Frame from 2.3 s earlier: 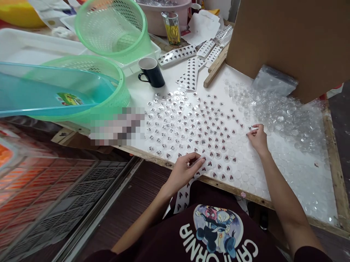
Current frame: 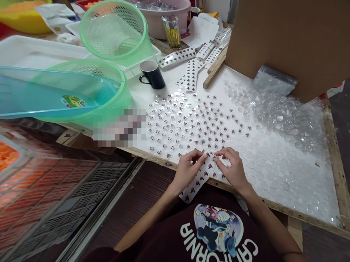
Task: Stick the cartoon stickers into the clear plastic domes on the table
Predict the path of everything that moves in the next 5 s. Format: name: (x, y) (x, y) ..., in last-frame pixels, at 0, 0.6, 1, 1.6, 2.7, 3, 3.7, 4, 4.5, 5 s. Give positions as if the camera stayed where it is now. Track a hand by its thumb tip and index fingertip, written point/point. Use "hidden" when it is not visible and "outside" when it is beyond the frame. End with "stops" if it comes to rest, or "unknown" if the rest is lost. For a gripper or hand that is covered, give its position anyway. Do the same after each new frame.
white cartoon sticker sheet: (196, 183) (198, 183) (202, 182) (203, 178) (202, 177) (203, 177) (202, 177) (203, 178) (206, 179) (208, 175)
small cartoon sticker: hidden hidden (215, 156) (238, 135) (243, 138) (243, 138) hidden hidden hidden hidden
small cartoon sticker: hidden hidden hidden hidden hidden hidden hidden hidden (215, 157) (241, 142)
left hand: (207, 155)/(205, 162) (208, 156)/(206, 163) (213, 159)/(211, 166) (208, 159)/(207, 165) (208, 159)/(206, 165) (208, 158)/(207, 164) (209, 157)/(205, 165) (210, 157)/(209, 162) (213, 159)/(211, 165) (211, 159)/(209, 166)
right hand: (215, 158)/(214, 157) (222, 157)/(221, 159) (219, 155)/(225, 145) (239, 134)/(242, 128) (244, 136)/(244, 138) (245, 137)/(247, 134) (215, 159)/(215, 164) (216, 161)/(216, 161) (217, 157)/(221, 147) (244, 141)/(251, 135)

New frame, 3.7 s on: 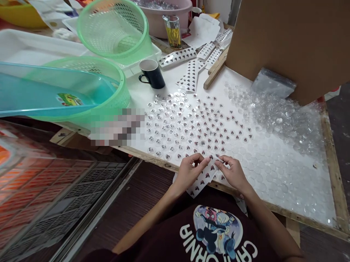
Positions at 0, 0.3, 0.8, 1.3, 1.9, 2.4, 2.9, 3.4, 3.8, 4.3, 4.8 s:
white cartoon sticker sheet: (202, 179) (203, 179) (206, 181) (208, 177) (208, 175) (207, 174) (207, 174) (207, 174) (208, 172) (206, 180) (205, 180)
small cartoon sticker: hidden hidden (215, 158) (242, 144) (232, 142) (230, 142) (227, 146) hidden hidden hidden hidden
right hand: (215, 161)/(215, 166) (217, 162)/(216, 163) (217, 158)/(222, 148) (244, 142)/(251, 136) (235, 142)/(235, 133) (233, 142)/(233, 143) (228, 146)/(228, 147) (222, 151)/(223, 153) (214, 163)/(214, 166) (221, 160)/(222, 163) (219, 160)/(219, 159)

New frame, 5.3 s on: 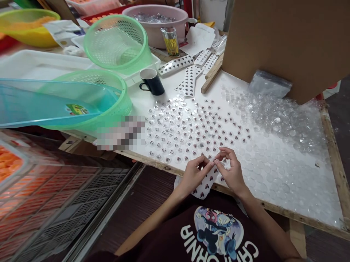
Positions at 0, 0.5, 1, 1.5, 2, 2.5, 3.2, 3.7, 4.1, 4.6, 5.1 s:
small cartoon sticker: (214, 160) (241, 143) (237, 145) (236, 148) (233, 150) hidden hidden hidden hidden hidden hidden
small cartoon sticker: hidden hidden hidden hidden hidden hidden hidden (225, 156) (231, 154) (232, 153) (239, 155)
right hand: (217, 161)/(220, 150) (243, 143)/(250, 138) (239, 143)/(240, 135) (237, 147)/(237, 149) (235, 149)/(235, 147) (217, 165)/(219, 164) (225, 158)/(226, 159) (230, 155)/(235, 148) (233, 153)/(237, 146) (235, 152)/(235, 146) (240, 155)/(240, 157)

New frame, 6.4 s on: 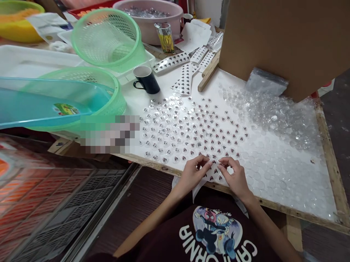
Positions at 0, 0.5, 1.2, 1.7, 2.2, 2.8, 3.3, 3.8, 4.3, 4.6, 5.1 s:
small cartoon sticker: hidden (217, 162) (251, 148) (239, 148) (244, 146) (239, 149) (246, 145) (246, 146) hidden hidden hidden
right hand: (219, 166)/(218, 165) (220, 163)/(223, 152) (251, 145)/(259, 139) (239, 148)/(245, 141) (245, 145)/(253, 139) (241, 148)/(242, 139) (247, 144)/(249, 138) (246, 143)/(246, 145) (246, 143)/(245, 145) (219, 166)/(221, 167) (221, 166)/(220, 166)

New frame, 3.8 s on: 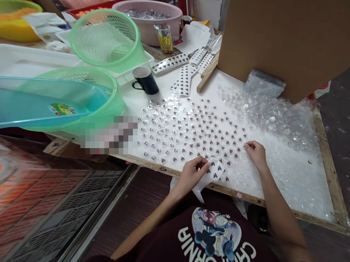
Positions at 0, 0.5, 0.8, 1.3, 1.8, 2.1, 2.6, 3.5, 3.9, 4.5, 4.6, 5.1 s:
white cartoon sticker sheet: (210, 174) (210, 174) (209, 175) (206, 180) (208, 180) (211, 178) stops
small cartoon sticker: hidden hidden hidden hidden hidden (225, 158) (252, 140) (254, 139) (252, 147) hidden hidden hidden
right hand: (245, 144)/(245, 146) (245, 144)/(244, 146) (218, 167)/(220, 167) (220, 167)/(219, 166) (220, 162)/(224, 151) (228, 157)/(235, 150) (253, 139)/(261, 134) (255, 137)/(258, 133) (253, 145)/(253, 147) (251, 146)/(250, 147) (237, 153)/(237, 152) (218, 168)/(218, 174)

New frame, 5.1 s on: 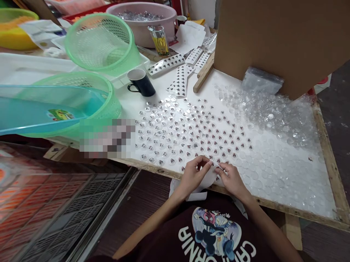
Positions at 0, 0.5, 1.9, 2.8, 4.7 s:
left hand: (211, 163)/(210, 166) (211, 161)/(208, 167) (208, 163)/(206, 169) (208, 162)/(206, 168) (182, 96)/(185, 87)
right hand: (215, 168)/(215, 175) (218, 166)/(218, 166) (256, 132)/(265, 127) (252, 134)/(257, 127) unknown

